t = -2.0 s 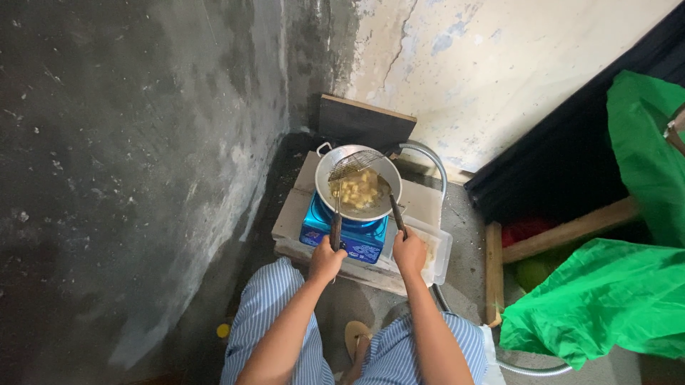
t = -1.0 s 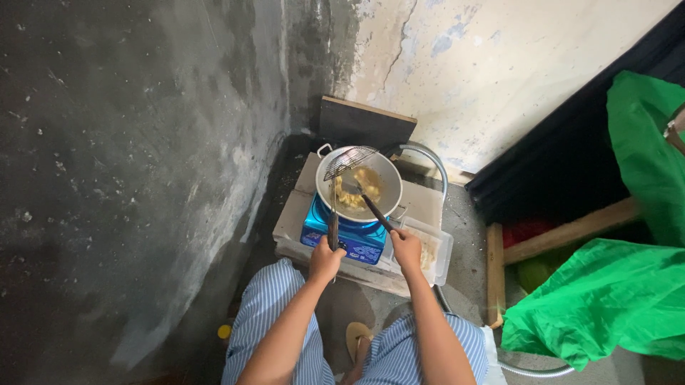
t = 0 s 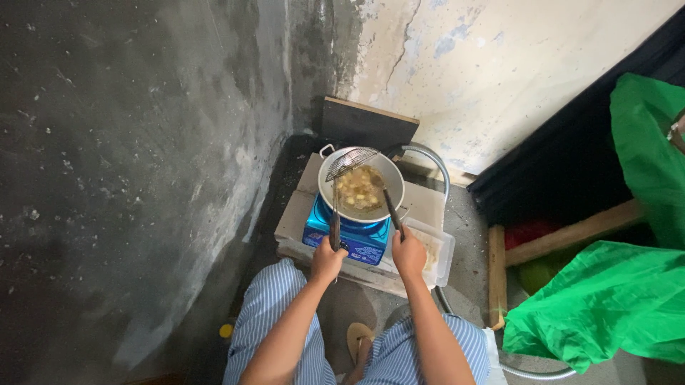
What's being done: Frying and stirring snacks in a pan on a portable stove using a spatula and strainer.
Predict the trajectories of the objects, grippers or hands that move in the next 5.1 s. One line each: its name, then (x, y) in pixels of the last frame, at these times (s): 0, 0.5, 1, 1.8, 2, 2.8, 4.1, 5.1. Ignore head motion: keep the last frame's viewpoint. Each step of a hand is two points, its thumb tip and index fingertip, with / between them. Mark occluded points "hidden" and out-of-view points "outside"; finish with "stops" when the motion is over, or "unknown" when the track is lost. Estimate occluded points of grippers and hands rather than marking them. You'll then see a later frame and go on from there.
metal spatula with dark handle: (390, 204) (394, 207) (384, 220) (372, 208) (383, 208) (378, 209) (372, 209) (396, 205)
right hand: (398, 233)/(401, 228) (402, 231)/(405, 229) (401, 235)/(397, 238) (397, 232)/(395, 234) (401, 231)/(401, 230) (393, 234)/(393, 235) (384, 236)/(385, 232) (403, 232)/(406, 229)

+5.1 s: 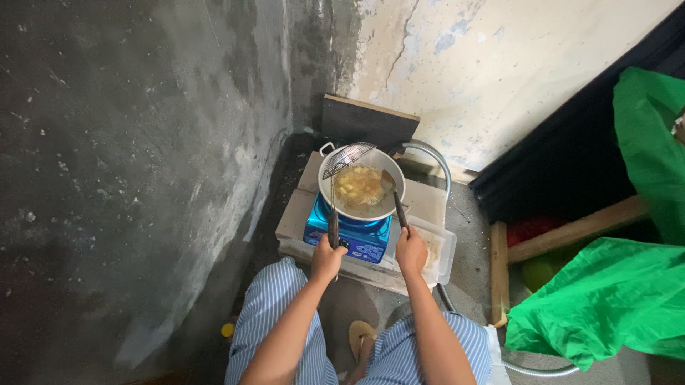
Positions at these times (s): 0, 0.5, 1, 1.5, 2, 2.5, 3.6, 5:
metal spatula with dark handle: (397, 202) (382, 218) (369, 212) (366, 205) (402, 200) (399, 199) (388, 188) (367, 207)
right hand: (404, 230)/(406, 227) (399, 233)/(392, 239) (392, 233)/(386, 237) (388, 230)/(385, 229) (408, 227)/(408, 223) (409, 222)/(409, 221) (406, 215)/(406, 213) (390, 226)/(385, 237)

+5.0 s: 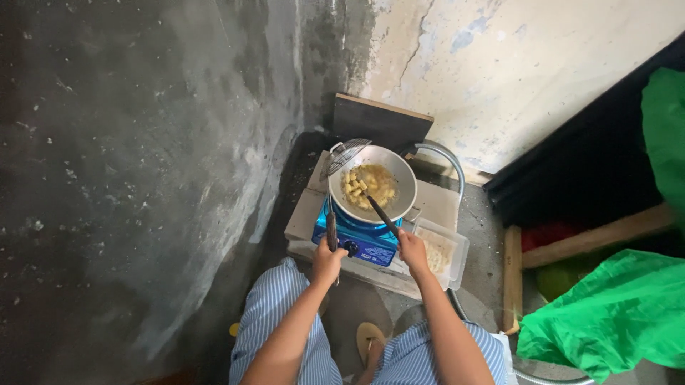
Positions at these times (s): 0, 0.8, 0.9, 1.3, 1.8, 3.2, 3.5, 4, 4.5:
metal spatula with dark handle: (377, 209) (401, 198) (409, 197) (406, 214) (390, 217) (402, 218) (390, 218) (381, 211) (377, 207)
right hand: (400, 229)/(395, 240) (416, 225)/(416, 222) (420, 226)/(422, 223) (424, 230)/(419, 234) (413, 231)/(409, 237) (417, 230)/(411, 235) (413, 231)/(410, 237) (408, 228)/(403, 235) (404, 227)/(399, 224)

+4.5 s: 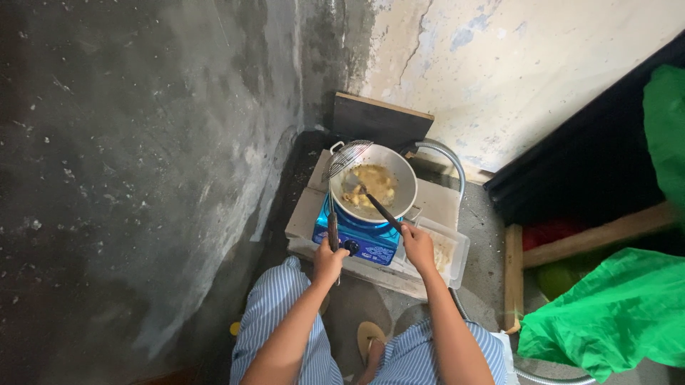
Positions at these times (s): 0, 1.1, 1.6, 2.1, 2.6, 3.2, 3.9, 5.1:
metal spatula with dark handle: (378, 206) (391, 208) (410, 198) (403, 211) (383, 207) (399, 201) (399, 214) (378, 201)
right hand: (404, 227)/(399, 223) (406, 232)/(407, 229) (419, 226)/(422, 222) (420, 225)/(418, 225) (409, 227)/(403, 228) (417, 223)/(415, 220) (415, 229)/(410, 232) (400, 225)/(397, 220)

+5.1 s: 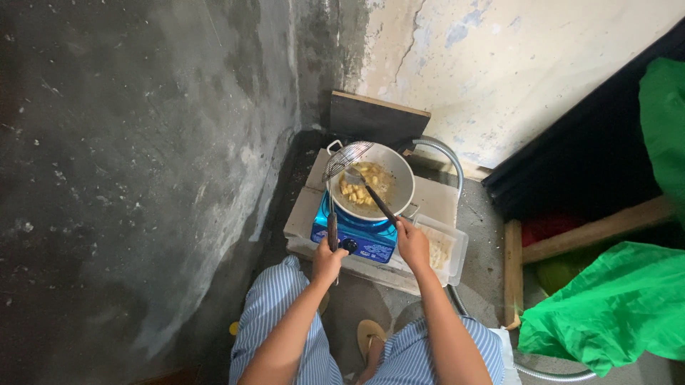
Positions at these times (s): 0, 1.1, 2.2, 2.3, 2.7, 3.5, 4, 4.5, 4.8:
metal spatula with dark handle: (376, 199) (380, 201) (402, 205) (403, 207) (395, 208) (396, 208) (395, 208) (387, 210) (385, 209)
right hand: (399, 223)/(395, 218) (400, 216)/(391, 217) (427, 223)/(419, 225) (426, 224)/(421, 224) (425, 224)/(418, 224) (424, 226)/(417, 224) (419, 225)/(414, 225) (417, 226)/(409, 226) (414, 225)/(408, 226)

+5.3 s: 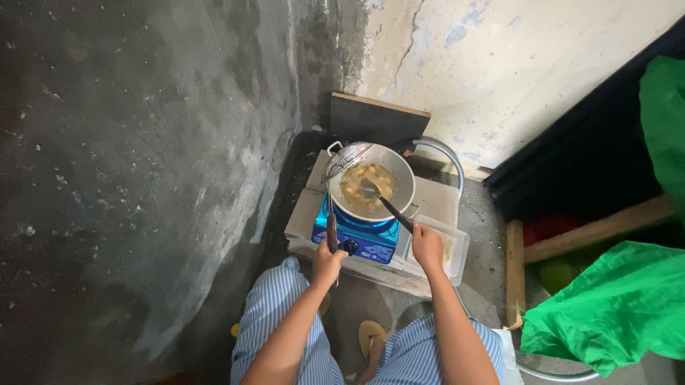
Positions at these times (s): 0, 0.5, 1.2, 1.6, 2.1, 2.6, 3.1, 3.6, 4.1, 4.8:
metal spatula with dark handle: (390, 207) (384, 212) (377, 209) (403, 200) (415, 199) (416, 200) (401, 203) (364, 211) (361, 208) (391, 210)
right hand: (416, 225)/(411, 226) (413, 226)/(405, 230) (410, 224)/(402, 224) (427, 221)/(419, 221) (432, 222)/(429, 220) (432, 222)/(430, 220) (431, 228)/(420, 231) (393, 225)/(390, 234) (385, 224)/(372, 227) (410, 228)/(395, 228)

